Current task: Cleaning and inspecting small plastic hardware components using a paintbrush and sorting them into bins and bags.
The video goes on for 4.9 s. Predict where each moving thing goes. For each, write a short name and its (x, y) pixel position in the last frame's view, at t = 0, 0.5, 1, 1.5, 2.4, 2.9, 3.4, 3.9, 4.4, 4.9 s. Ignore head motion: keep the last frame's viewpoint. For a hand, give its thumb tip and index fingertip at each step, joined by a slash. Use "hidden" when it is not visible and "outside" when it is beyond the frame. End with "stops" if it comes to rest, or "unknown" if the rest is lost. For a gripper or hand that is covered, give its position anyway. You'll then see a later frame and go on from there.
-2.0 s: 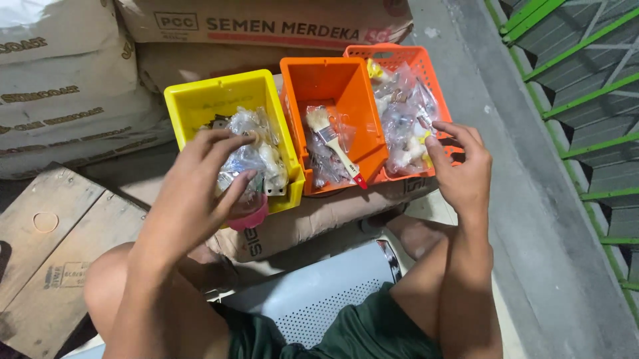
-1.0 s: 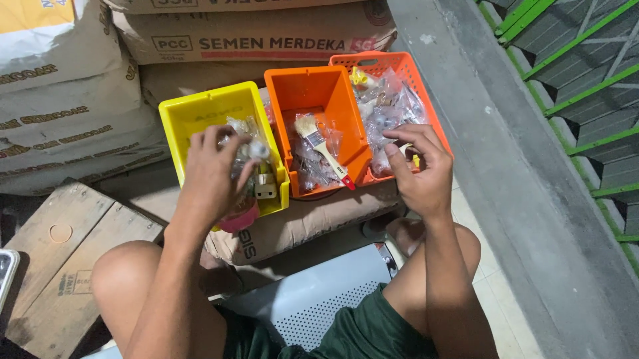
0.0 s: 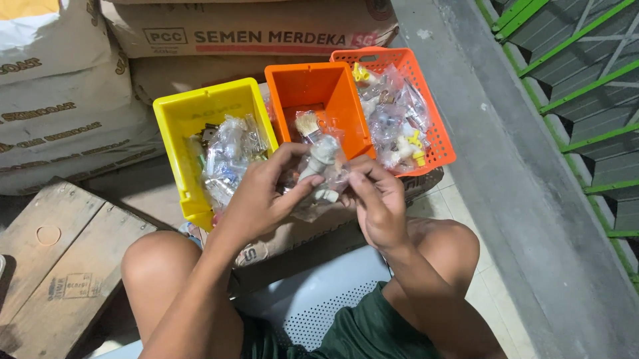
white plastic faucet with brown nozzle: (318, 168) (319, 190) (323, 193) (325, 188) (310, 195) (309, 184) (330, 162) (322, 145) (331, 177) (333, 179)
clear plastic bag: (319, 177) (319, 195) (323, 198) (325, 194) (312, 200) (315, 187) (345, 163) (333, 151) (329, 171) (330, 172)
left hand: (316, 183)/(314, 157) (321, 199)/(314, 184) (327, 204)/(314, 193) (327, 202)/(313, 193) (311, 209)/(299, 197) (303, 198)/(289, 186) (312, 184)/(306, 145) (292, 152)/(306, 151) (330, 169)/(329, 162) (319, 156)/(321, 151)
right hand: (353, 174)/(345, 186) (351, 188)/(345, 168) (356, 182)/(357, 176) (360, 183)/(357, 181) (341, 185)/(337, 184) (348, 178)/(347, 168) (397, 150)/(383, 146) (377, 154)/(362, 154) (353, 154)/(325, 161) (345, 148)/(319, 159)

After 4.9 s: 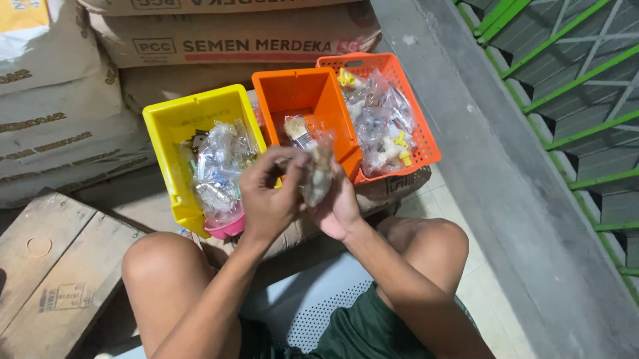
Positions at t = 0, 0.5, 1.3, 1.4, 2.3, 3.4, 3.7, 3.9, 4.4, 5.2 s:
white plastic faucet with brown nozzle: (318, 177) (322, 174) (305, 160) (291, 157) (275, 160) (285, 162) (287, 163) (294, 159) (278, 162) (290, 168)
clear plastic bag: (316, 172) (318, 168) (291, 156) (285, 156) (272, 159) (279, 160) (277, 156) (281, 154) (269, 156) (263, 153)
left hand: (302, 155)/(304, 151) (311, 158)/(310, 147) (268, 137)/(280, 131) (249, 135)/(263, 131) (228, 130)/(240, 129) (244, 126)/(266, 129) (250, 132)/(272, 130) (254, 128)/(276, 124) (232, 129)/(248, 120) (228, 123)/(245, 117)
right hand: (330, 148)/(305, 159) (323, 154)/(305, 165) (347, 148)/(324, 151) (346, 153)/(334, 154) (308, 182)/(319, 165) (330, 174)/(328, 158) (312, 182)/(317, 155) (325, 173)/(328, 152) (313, 183)/(321, 176) (323, 172)/(331, 169)

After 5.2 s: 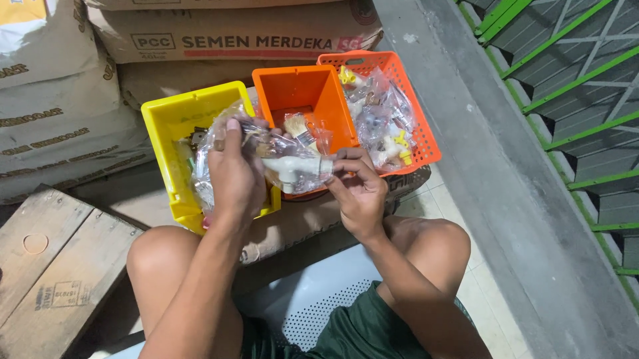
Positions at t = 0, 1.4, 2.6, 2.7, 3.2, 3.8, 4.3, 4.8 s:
white plastic faucet with brown nozzle: (291, 168) (395, 190) (345, 178) (350, 175) (360, 144) (353, 179) (352, 182) (363, 179)
clear plastic bag: (265, 152) (423, 149) (308, 123) stops
paintbrush with red-tipped cream handle: (308, 143) (311, 145) (212, 123) (209, 126) (280, 128) (298, 127) (301, 130) (318, 139)
left hand: (230, 121)/(247, 115) (324, 165)/(324, 160) (231, 120)/(247, 108) (225, 121)/(245, 112) (275, 129)/(292, 125) (287, 123)/(297, 116) (331, 147)/(331, 134) (338, 154)/(339, 137)
right hand: (324, 173)/(332, 170) (427, 140)/(419, 141) (357, 141)/(353, 113) (369, 137)/(358, 111) (361, 135)/(369, 114) (377, 136)/(350, 114) (379, 143)/(353, 129) (396, 145)/(364, 128)

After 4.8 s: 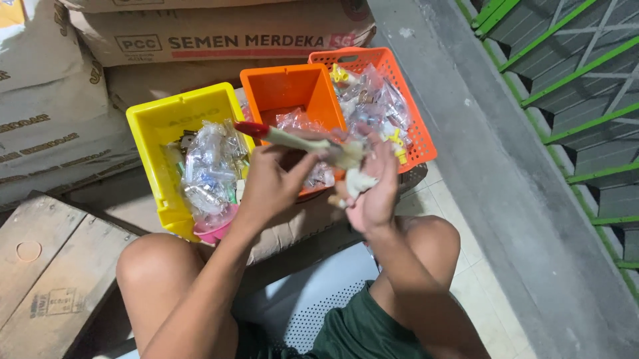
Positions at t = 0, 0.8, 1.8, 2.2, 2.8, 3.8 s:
paintbrush with red-tipped cream handle: (302, 144) (303, 154) (316, 163) (316, 168) (298, 151) (268, 130)
left hand: (328, 156)/(329, 138) (326, 174)/(333, 159) (333, 182)/(336, 170) (335, 175)/(340, 162) (322, 168)/(325, 154) (297, 139)/(299, 121)
right hand: (388, 144)/(356, 128) (385, 145)/(348, 130) (387, 148)/(354, 130) (384, 148)/(351, 130) (368, 157)/(350, 129) (374, 148)/(358, 117)

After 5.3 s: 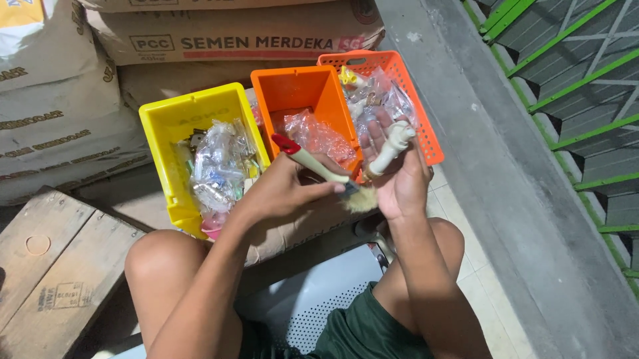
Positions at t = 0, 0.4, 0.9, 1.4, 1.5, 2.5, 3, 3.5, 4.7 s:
white plastic faucet with brown nozzle: (390, 149) (364, 121) (377, 129) (380, 134) (360, 153) (357, 147) (360, 177) (462, 286) (356, 326)
paintbrush with red-tipped cream handle: (326, 174) (288, 132) (286, 137) (293, 140) (287, 137) (308, 150) (249, 164) (244, 329) outside
left hand: (341, 190)/(348, 173) (316, 143)/(312, 121) (319, 137)/(313, 119) (323, 141)/(316, 124) (320, 138)/(313, 120) (328, 149)/(329, 138) (287, 173)/(281, 147) (270, 329)/(256, 302) outside
right hand: (408, 129)/(394, 116) (384, 139)/(374, 130) (360, 149)/(345, 162) (374, 149)/(341, 160) (354, 158)/(325, 174) (353, 153)/(331, 171) (333, 203)/(333, 221) (468, 319)/(405, 289) (360, 355)/outside

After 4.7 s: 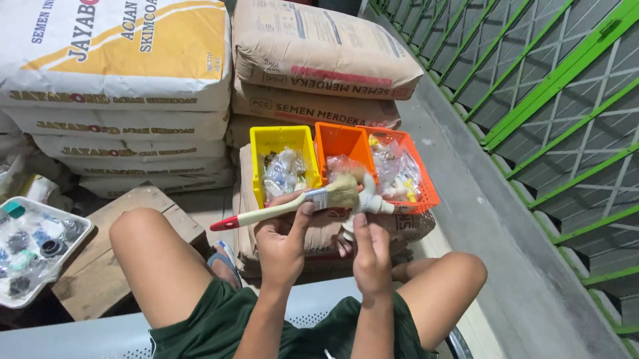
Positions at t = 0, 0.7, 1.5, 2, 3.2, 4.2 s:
white plastic faucet with brown nozzle: (367, 200) (367, 203) (384, 202) (355, 210) (371, 220) (346, 210)
paintbrush with red-tipped cream handle: (288, 207) (290, 211) (311, 223) (280, 211) (276, 210) (249, 203)
left hand: (311, 209)/(308, 194) (315, 215)/(317, 204) (331, 228)/(330, 215) (307, 213)/(306, 203) (296, 211)/(299, 202) (267, 204)/(268, 196)
right hand: (368, 216)/(347, 250) (366, 213)/(351, 246) (380, 217)/(357, 235) (356, 225)/(340, 252) (369, 239)/(362, 246) (350, 225)/(348, 261)

